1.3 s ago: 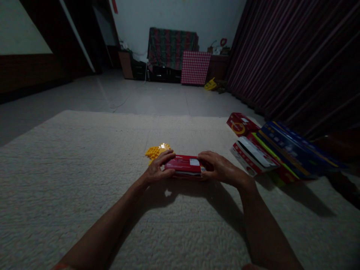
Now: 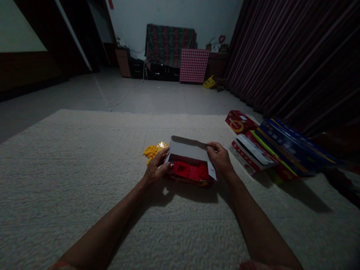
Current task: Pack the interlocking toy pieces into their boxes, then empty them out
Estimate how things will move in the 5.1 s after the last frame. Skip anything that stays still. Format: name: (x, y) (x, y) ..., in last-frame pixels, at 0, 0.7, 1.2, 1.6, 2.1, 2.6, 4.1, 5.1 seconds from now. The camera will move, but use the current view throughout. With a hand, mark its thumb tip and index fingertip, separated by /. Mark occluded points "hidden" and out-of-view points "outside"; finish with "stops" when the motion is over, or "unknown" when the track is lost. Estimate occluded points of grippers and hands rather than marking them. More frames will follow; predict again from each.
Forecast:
bunch of red interlocking pieces: (182, 170) (182, 170) (182, 170) (180, 172) (178, 174) (176, 176) (161, 148) (161, 148)
left hand: (169, 163)/(169, 148) (161, 161)/(166, 159) (162, 165)/(169, 156) (163, 165)/(170, 156) (163, 166)/(169, 156) (164, 166)/(170, 157) (165, 165)/(171, 159) (165, 166)/(171, 160)
right hand: (207, 146)/(206, 146) (204, 153)/(204, 152) (193, 163)/(186, 163) (174, 182)/(171, 181) (174, 182)/(171, 184) (183, 174)/(177, 176) (209, 171)/(200, 165) (201, 177)/(209, 173)

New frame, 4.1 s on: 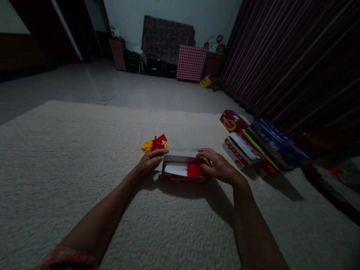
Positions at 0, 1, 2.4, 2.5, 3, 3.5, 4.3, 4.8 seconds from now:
bunch of red interlocking pieces: (195, 170) (197, 168) (210, 153) (202, 150) (157, 146) stops
right hand: (203, 165)/(196, 159) (196, 170)/(204, 167) (215, 151)/(212, 147) (207, 147)/(204, 143) (173, 134)/(172, 132) (194, 167)/(188, 169) (195, 169)/(198, 167) (189, 172)/(197, 171)

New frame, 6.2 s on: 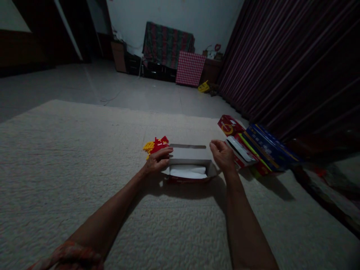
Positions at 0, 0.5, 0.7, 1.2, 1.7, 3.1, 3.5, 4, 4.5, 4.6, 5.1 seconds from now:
left hand: (169, 161)/(173, 152) (165, 149)/(168, 142) (167, 148)/(165, 140) (172, 154)/(164, 141) (176, 157)/(173, 141) (176, 164)/(178, 161) (175, 160)/(180, 157) (173, 159)/(178, 155) (175, 167)/(177, 166) (175, 168)/(176, 167) (177, 172)/(181, 164)
right hand: (209, 143)/(209, 142) (221, 152)/(217, 150) (225, 154)/(218, 150) (214, 156)/(210, 151) (208, 165)/(208, 155) (209, 161)/(206, 162) (212, 159)/(205, 159) (210, 169)/(205, 160) (210, 179)/(207, 171) (209, 182)/(207, 172) (202, 185)/(203, 172)

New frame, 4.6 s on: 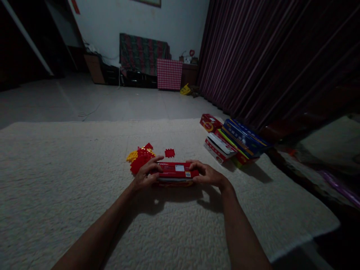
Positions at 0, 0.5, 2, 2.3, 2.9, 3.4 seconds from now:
red cardboard box: (174, 173) (175, 174) (190, 164) (188, 127) (199, 123) (202, 123)
left hand: (158, 174)/(160, 173) (161, 177)/(165, 168) (160, 169)/(162, 156) (176, 172)/(184, 165) (178, 175)/(183, 169) (182, 160)/(189, 158)
right hand: (193, 181)/(191, 172) (188, 185)/(187, 172) (201, 171)/(195, 159) (189, 135)/(194, 128) (197, 127)/(205, 119) (196, 127)/(207, 122)

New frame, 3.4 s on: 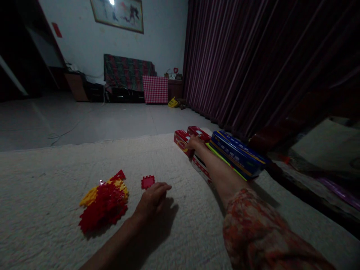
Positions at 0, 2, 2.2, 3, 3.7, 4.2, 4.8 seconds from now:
red cardboard box: (183, 141) (176, 146) (176, 146) (176, 146) (183, 142) (191, 137) (192, 138)
red cardboard box: (199, 134) (178, 124) (169, 160) (159, 211) (164, 208) (164, 208) (165, 210)
left hand: (162, 194)/(172, 190) (157, 160)/(159, 153) (147, 166)/(143, 153) (135, 193)/(142, 179) (135, 196)/(140, 184) (136, 199)/(141, 184) (137, 198)/(142, 185)
right hand: (181, 143)/(193, 135) (183, 130)/(190, 117) (174, 164)/(179, 146) (177, 158)/(179, 153) (183, 147)/(190, 138) (190, 139)/(197, 132) (189, 138)/(191, 133)

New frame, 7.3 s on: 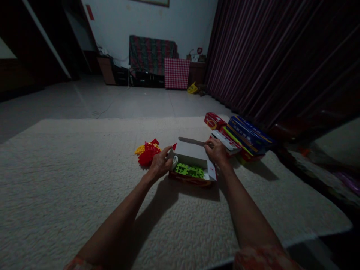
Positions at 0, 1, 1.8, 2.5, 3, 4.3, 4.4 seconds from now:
red cardboard box: (192, 168) (185, 177) (186, 178) (185, 177) (186, 177) (178, 180) (178, 180)
bunch of green interlocking pieces: (186, 170) (186, 170) (186, 170) (174, 181) (174, 182) (154, 138) (151, 139)
left hand: (170, 159)/(173, 148) (158, 169)/(167, 158) (162, 168)/(168, 160) (162, 169)/(168, 161) (164, 168)/(168, 159) (164, 169)/(169, 163) (164, 168)/(169, 163)
right hand: (206, 145)/(204, 144) (201, 156)/(199, 155) (199, 154)/(196, 153) (174, 185)/(175, 183) (174, 186)/(174, 182) (147, 137)/(154, 139) (144, 139)/(152, 141)

